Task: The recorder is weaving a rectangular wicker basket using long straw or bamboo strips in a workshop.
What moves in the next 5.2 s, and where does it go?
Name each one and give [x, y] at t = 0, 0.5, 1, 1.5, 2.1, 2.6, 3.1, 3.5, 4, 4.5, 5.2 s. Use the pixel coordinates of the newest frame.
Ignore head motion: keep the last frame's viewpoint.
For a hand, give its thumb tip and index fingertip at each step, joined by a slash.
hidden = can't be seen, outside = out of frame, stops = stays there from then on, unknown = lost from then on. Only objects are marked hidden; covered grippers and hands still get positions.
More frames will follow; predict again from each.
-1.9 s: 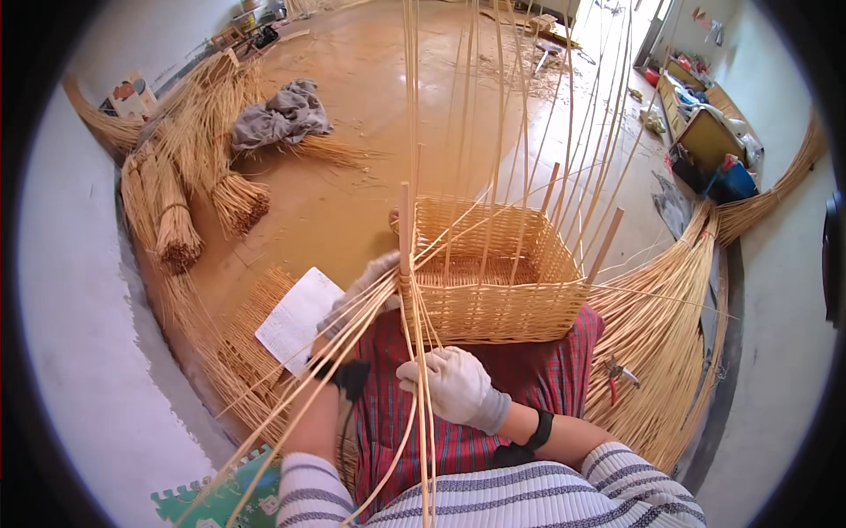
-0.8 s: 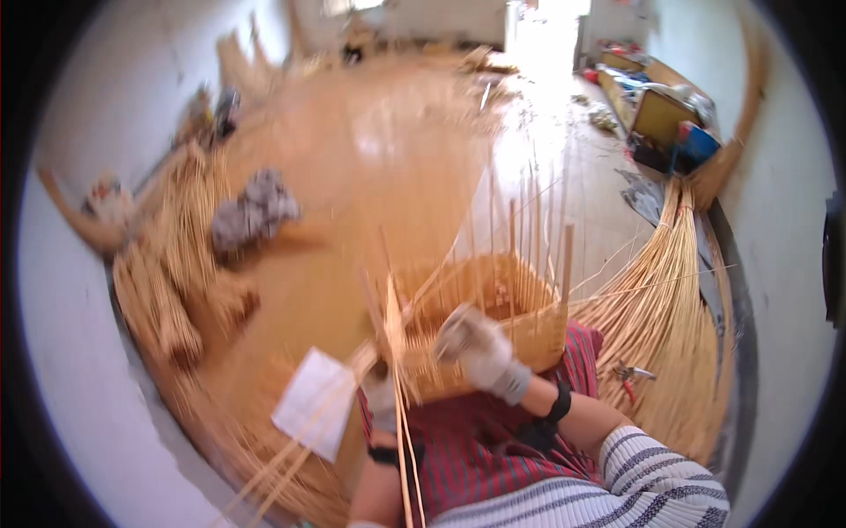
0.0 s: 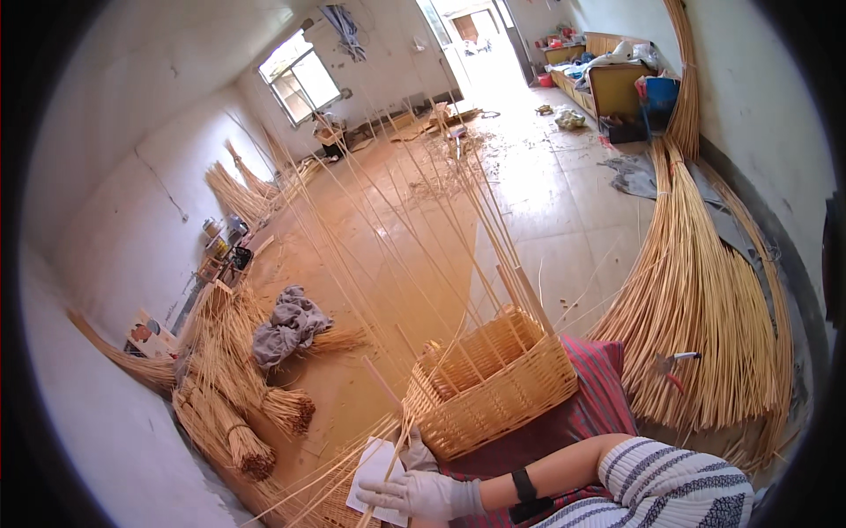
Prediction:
rectangular wicker basket: [486, 383] [489, 374] [484, 375] [494, 367] [501, 363] [493, 365] [496, 369] [491, 375] [479, 381] [485, 380] [493, 386]
left hand: [410, 418]/[409, 411] [398, 404]/[401, 397] [385, 386]/[397, 386] [400, 384]/[401, 382] [407, 382]/[406, 380] [404, 386]/[402, 384] [406, 390]/[403, 388] [426, 385]/[411, 386] [419, 391]/[412, 392] [420, 386]/[414, 383] [429, 399]/[413, 393]
right hand: [401, 511]/[362, 494] [378, 427]/[372, 376] [448, 443]/[441, 423] [366, 432]/[345, 409] [323, 382]/[328, 384] [358, 449]/[364, 450] [376, 393]/[364, 392] [414, 381]/[407, 378] [455, 367]/[443, 360] [466, 349]/[462, 349] [416, 351]/[404, 304]

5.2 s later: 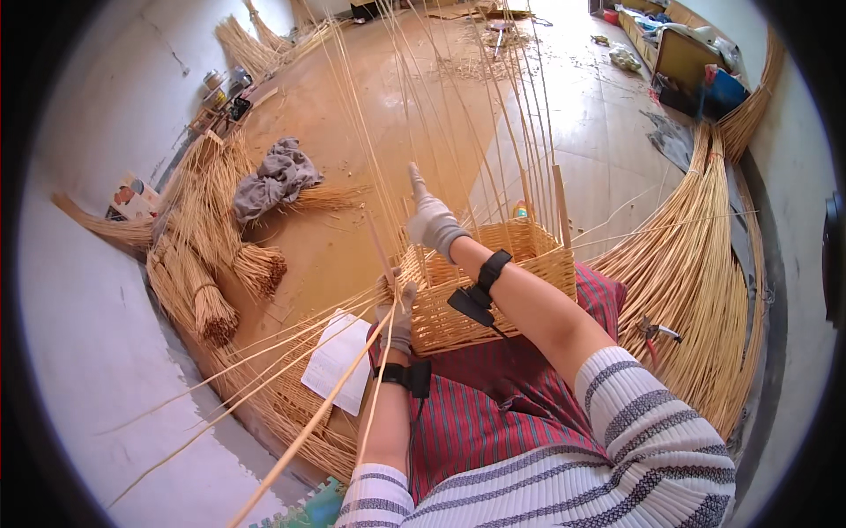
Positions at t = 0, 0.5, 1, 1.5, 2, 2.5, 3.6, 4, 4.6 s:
left hand: [414, 281]/[398, 270] [411, 280]/[397, 268] [429, 308]/[410, 297] [460, 319]/[443, 304] [449, 300]/[453, 307] [450, 295]/[448, 311] [451, 296]/[446, 310] [455, 298]/[450, 312] [474, 304]/[467, 306]
right hand: [414, 222]/[413, 166] [425, 214]/[437, 173] [510, 242]/[507, 238] [485, 309]/[480, 255] [485, 313]/[491, 259] [482, 319]/[489, 265] [492, 310]/[487, 276] [495, 312]/[490, 279] [502, 319]/[504, 282]

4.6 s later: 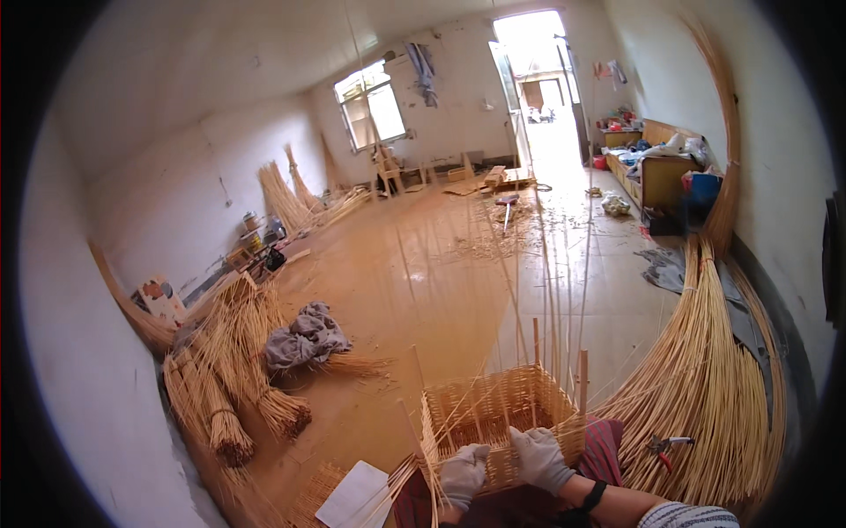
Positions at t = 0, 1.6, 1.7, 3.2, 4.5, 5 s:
left hand: [488, 448]/[483, 451] [505, 492]/[518, 467] [504, 489]/[515, 476] [482, 435]/[484, 448] [449, 476]/[444, 459] [421, 506]/[415, 495]
right hand: [513, 458]/[513, 429] [511, 457]/[510, 427] [511, 457]/[510, 427] [476, 380]/[469, 351] [537, 416]/[539, 411] [544, 419]/[543, 411]

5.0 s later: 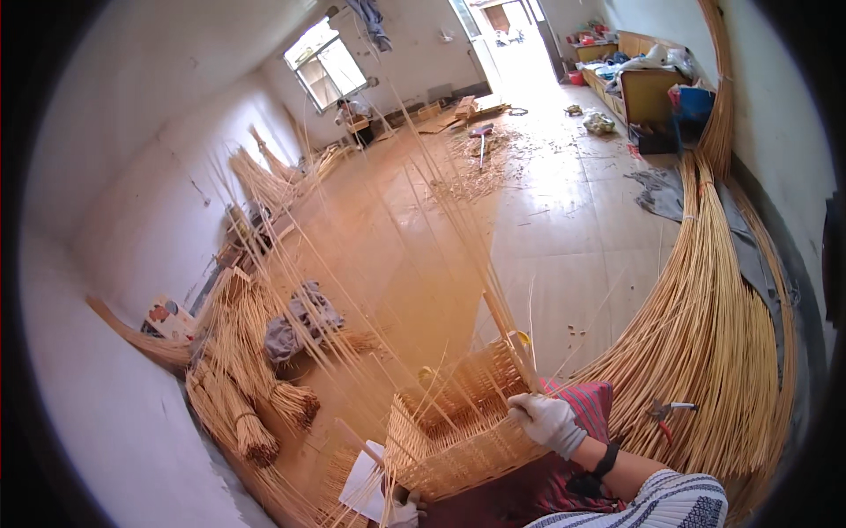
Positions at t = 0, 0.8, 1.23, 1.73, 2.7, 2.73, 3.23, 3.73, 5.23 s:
left hand: [414, 491]/[408, 480] [419, 483]/[416, 474] [416, 482]/[412, 474] [389, 471]/[390, 467] [422, 444]/[420, 428] [423, 444]/[420, 429] [430, 458]/[423, 442] [437, 440]/[423, 423] [508, 411]/[498, 401]
right hand: [514, 412]/[514, 402] [521, 441]/[521, 412] [522, 438]/[525, 402] [411, 525]/[390, 515] [401, 400]/[383, 374] [406, 400]/[391, 374] [425, 437]/[431, 425] [447, 463]/[443, 440] [525, 335]/[523, 310]

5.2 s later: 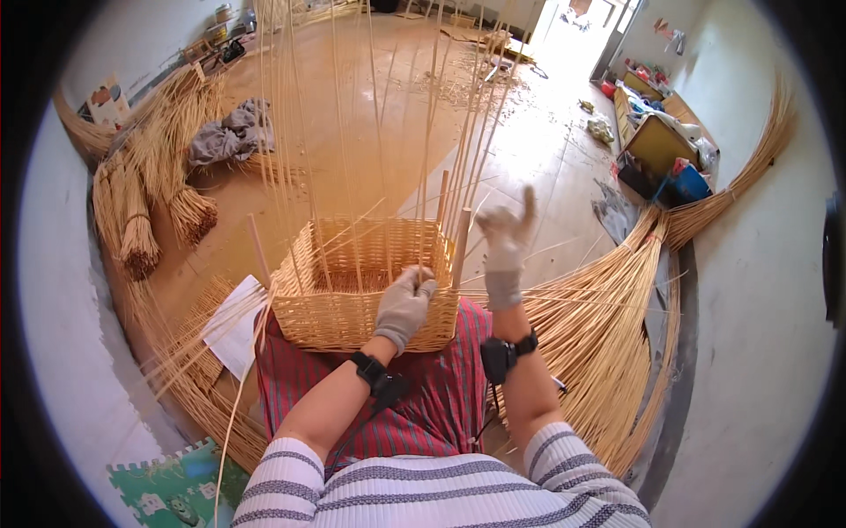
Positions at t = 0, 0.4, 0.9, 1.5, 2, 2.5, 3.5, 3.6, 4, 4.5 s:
rectangular wicker basket: [368, 284] [365, 280] [370, 281] [372, 278] [383, 286] stops
left hand: [431, 285]/[424, 271] [456, 307]/[451, 269] [398, 289]/[408, 287] [483, 268]/[474, 233] [292, 304]/[288, 299] [291, 310]/[291, 280] [317, 290]/[310, 275] [317, 289]/[305, 268] [346, 312]/[340, 294] [356, 278]/[357, 293]
right hand: [492, 216]/[501, 194] [529, 262]/[518, 251] [443, 291]/[450, 275] [454, 272]/[463, 274] [477, 270]/[490, 268] [257, 359]/[265, 342] [346, 218]/[371, 173] [404, 268]/[421, 242] [389, 208]/[393, 194] [380, 254]/[386, 238]

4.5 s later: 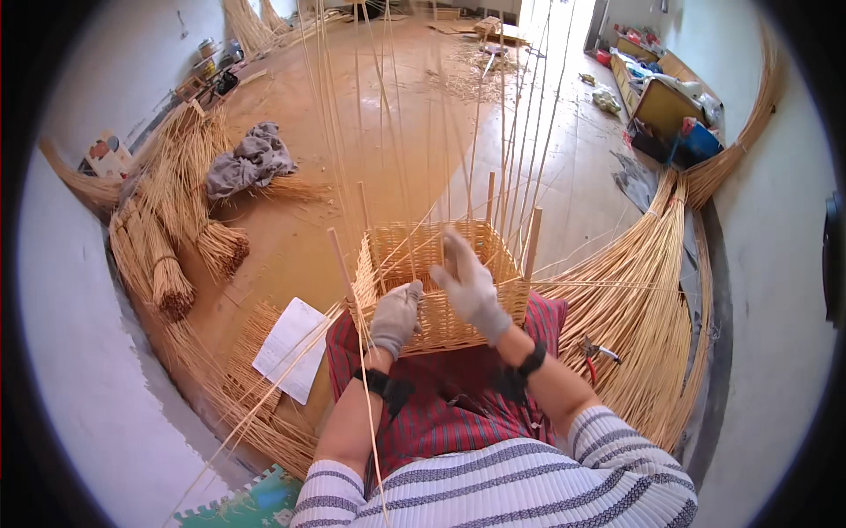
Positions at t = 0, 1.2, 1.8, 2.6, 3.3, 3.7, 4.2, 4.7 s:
rectangular wicker basket: [439, 288] [441, 286] [435, 287] [441, 289] [454, 289] [456, 284] [436, 286] [441, 283]
left hand: [417, 286]/[417, 299] [422, 281]/[417, 294] [466, 309]/[476, 270] [356, 328]/[349, 304] [372, 326]/[365, 302] [399, 300]/[396, 287] [405, 302]/[389, 273] [477, 303]/[494, 265]
right hand: [441, 259]/[443, 242] [447, 264]/[452, 226] [523, 247]/[523, 220] [365, 240]/[401, 238] [407, 286]/[403, 280] [447, 289]/[442, 280] [457, 287]/[461, 277] [527, 278]/[532, 263]

